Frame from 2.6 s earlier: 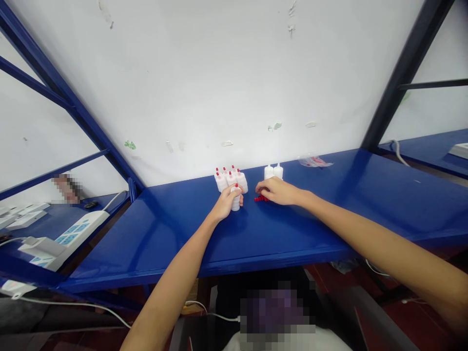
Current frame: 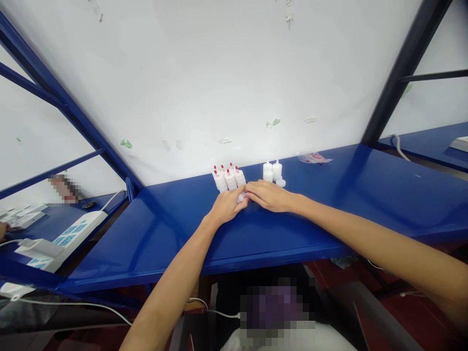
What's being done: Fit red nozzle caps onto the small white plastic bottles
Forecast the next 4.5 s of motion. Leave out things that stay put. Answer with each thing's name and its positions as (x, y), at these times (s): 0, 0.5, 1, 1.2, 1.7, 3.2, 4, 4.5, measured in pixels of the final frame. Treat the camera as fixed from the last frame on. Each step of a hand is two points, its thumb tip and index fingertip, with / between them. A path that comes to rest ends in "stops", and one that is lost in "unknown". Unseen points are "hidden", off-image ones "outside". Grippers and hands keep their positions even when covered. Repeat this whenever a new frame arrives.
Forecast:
left hand: (248, 198)/(248, 195) (244, 196)/(245, 191) (244, 196)/(243, 192) (245, 197)/(244, 192) (251, 199)/(247, 191) (248, 197)/(247, 197) (238, 192)/(242, 186) (241, 193)/(242, 194)
right hand: (247, 196)/(248, 200) (261, 188)/(264, 191) (266, 193)/(261, 196) (265, 194)/(260, 196) (254, 189)/(255, 193) (257, 183)/(266, 189) (259, 181)/(270, 188) (267, 200)/(271, 200)

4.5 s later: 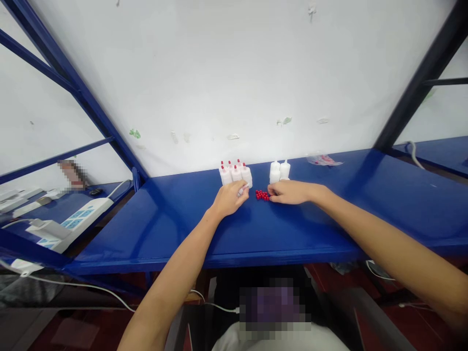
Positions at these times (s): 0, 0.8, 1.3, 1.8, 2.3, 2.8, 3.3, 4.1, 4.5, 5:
small white plastic bottle: (241, 192) (249, 195) (285, 169) (285, 169) hidden hidden hidden hidden hidden hidden
small white plastic bottle: hidden hidden hidden (245, 193) (247, 196) (245, 193) (244, 193) (249, 193) (285, 170) (284, 171)
left hand: (247, 190)/(247, 191) (257, 199)/(256, 191) (246, 189)/(244, 199) (249, 191)/(250, 193) (254, 196)/(252, 196) (251, 193)/(254, 189) (251, 193)/(251, 193) (257, 197)/(256, 187) (243, 190)/(244, 198) (253, 192)/(255, 189)
right hand: (273, 199)/(277, 200) (258, 191)/(261, 196) (290, 163)/(291, 170) (286, 163)/(288, 167) (255, 191)/(259, 192) (260, 184)/(271, 192) (273, 195)/(278, 196) (258, 190)/(260, 194) (290, 163)/(292, 170) (286, 168)/(291, 170)

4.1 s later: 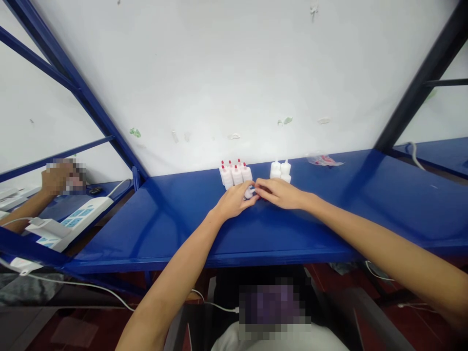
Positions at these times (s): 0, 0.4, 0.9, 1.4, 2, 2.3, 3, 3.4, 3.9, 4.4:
small white plastic bottle: (249, 193) (286, 169) (285, 171) hidden hidden hidden hidden hidden hidden hidden
small white plastic bottle: hidden hidden (246, 192) (247, 196) (244, 193) (243, 193) (255, 184) (278, 165) (276, 172) hidden
left hand: (257, 197)/(257, 187) (243, 190)/(245, 198) (253, 192)/(255, 189) (255, 197)/(255, 196) (250, 191)/(250, 194) (247, 192)/(250, 194) (255, 191)/(254, 182) (246, 190)/(245, 200) (247, 193)/(248, 201) (259, 196)/(256, 193)
right hand: (258, 190)/(261, 194) (291, 163)/(293, 170) (286, 168)/(291, 170) (254, 194)/(257, 197) (273, 191)/(275, 193) (274, 195)/(273, 195) (264, 179)/(264, 182) (285, 160)/(283, 159) (280, 162)/(281, 167) (256, 190)/(261, 195)

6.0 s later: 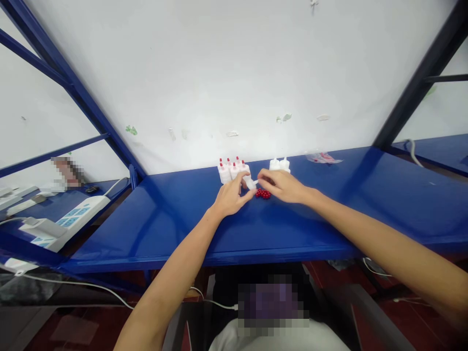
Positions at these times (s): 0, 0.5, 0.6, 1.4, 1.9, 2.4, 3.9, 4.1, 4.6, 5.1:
small white plastic bottle: (250, 183) (284, 171) (285, 171) (285, 171) hidden hidden hidden hidden hidden hidden
small white plastic bottle: (235, 173) (235, 173) (235, 176) (237, 184) (242, 183) (244, 191) (242, 189) (243, 189) (245, 190) (264, 181)
red nozzle cap: hidden (233, 165) (234, 165) (236, 173) (249, 178) (253, 186) (270, 191) hidden hidden hidden
left hand: (254, 190)/(249, 175) (238, 177)/(233, 164) (238, 176)/(234, 166) (242, 183)/(240, 177) (247, 186)/(249, 180) (253, 193)/(253, 190) (248, 189)/(248, 188) (249, 189)/(249, 188) (252, 192)/(251, 186) (250, 186)/(249, 187)
right hand: (260, 181)/(261, 184) (291, 157)/(291, 162) (290, 159)/(291, 163) (286, 161)/(290, 167) (284, 178)/(288, 185) (263, 191)/(275, 197) (275, 194)/(273, 196) (271, 193)/(269, 195) (261, 187)/(262, 192) (267, 179)/(271, 184)

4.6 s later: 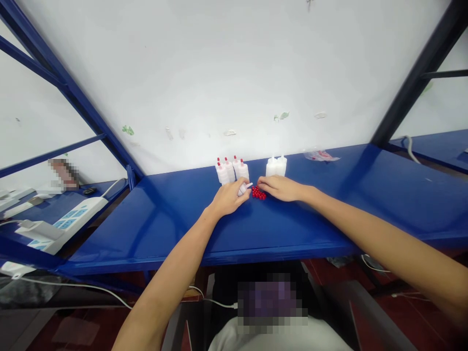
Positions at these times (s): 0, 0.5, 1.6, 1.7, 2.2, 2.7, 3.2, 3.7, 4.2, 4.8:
small white plastic bottle: (243, 189) (263, 180) hidden hidden hidden hidden hidden hidden hidden hidden
small white plastic bottle: hidden (238, 187) (245, 192) (245, 192) (245, 194) (245, 197) (229, 188) (237, 192) (238, 187) (238, 188)
left hand: (250, 191)/(249, 185) (247, 185)/(247, 186) (252, 191)/(251, 192) (252, 190)/(251, 191) (253, 189)/(253, 190) (255, 187)/(253, 196) (233, 173)/(233, 189) (242, 177)/(241, 198) (237, 178)/(241, 192) (240, 181)/(242, 192)
right hand: (259, 186)/(260, 191) (265, 178)/(269, 183) (252, 186)/(260, 193) (252, 184)/(260, 193) (251, 184)/(260, 192) (254, 182)/(263, 191) (267, 188)/(269, 189) (266, 190)/(263, 192) stops

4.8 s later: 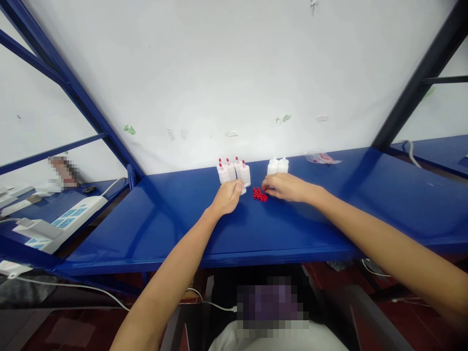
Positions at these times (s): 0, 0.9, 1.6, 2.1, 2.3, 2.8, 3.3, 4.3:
small white plastic bottle: (240, 189) (244, 189) (259, 174) (272, 175) (271, 175) hidden hidden hidden
small white plastic bottle: hidden hidden (242, 186) (243, 191) (244, 191) (246, 192) (249, 195) (237, 192)
left hand: (242, 182)/(243, 193) (249, 186)/(247, 194) (251, 186)/(250, 181) (246, 184)/(244, 197) (248, 185)/(246, 197) (251, 188)/(248, 195) (255, 187)/(247, 198) (238, 188)/(234, 199)
right hand: (268, 191)/(264, 194) (263, 189)/(261, 188) (267, 172)/(267, 176) (273, 174)/(276, 177) (263, 177)/(273, 184) (253, 187)/(263, 196) (252, 187)/(266, 198) (270, 194)/(268, 195)

